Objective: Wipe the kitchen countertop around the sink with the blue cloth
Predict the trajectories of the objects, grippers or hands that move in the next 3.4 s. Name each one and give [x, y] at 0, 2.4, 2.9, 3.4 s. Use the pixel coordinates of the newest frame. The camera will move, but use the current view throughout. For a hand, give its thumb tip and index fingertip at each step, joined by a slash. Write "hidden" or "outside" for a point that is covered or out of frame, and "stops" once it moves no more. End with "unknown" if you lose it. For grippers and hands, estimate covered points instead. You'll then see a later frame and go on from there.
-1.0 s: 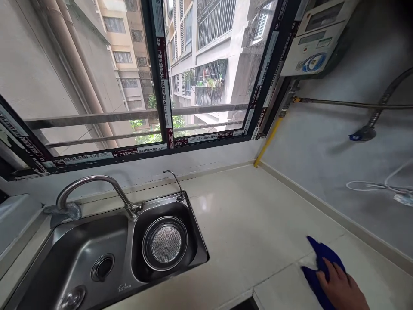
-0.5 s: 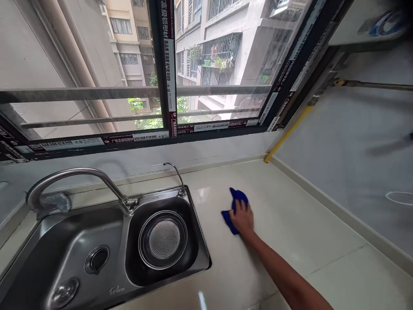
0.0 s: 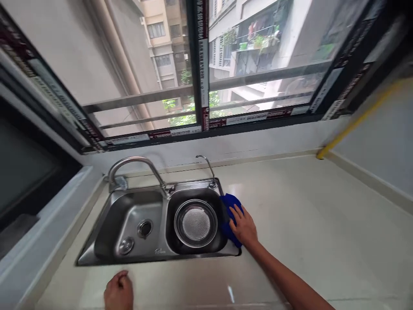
blue cloth: [231, 217] [82, 305] [149, 276] [229, 270]
right hand: [232, 220]/[231, 208] [80, 309]/[68, 306] [158, 287]/[142, 284] [233, 275]/[220, 262]

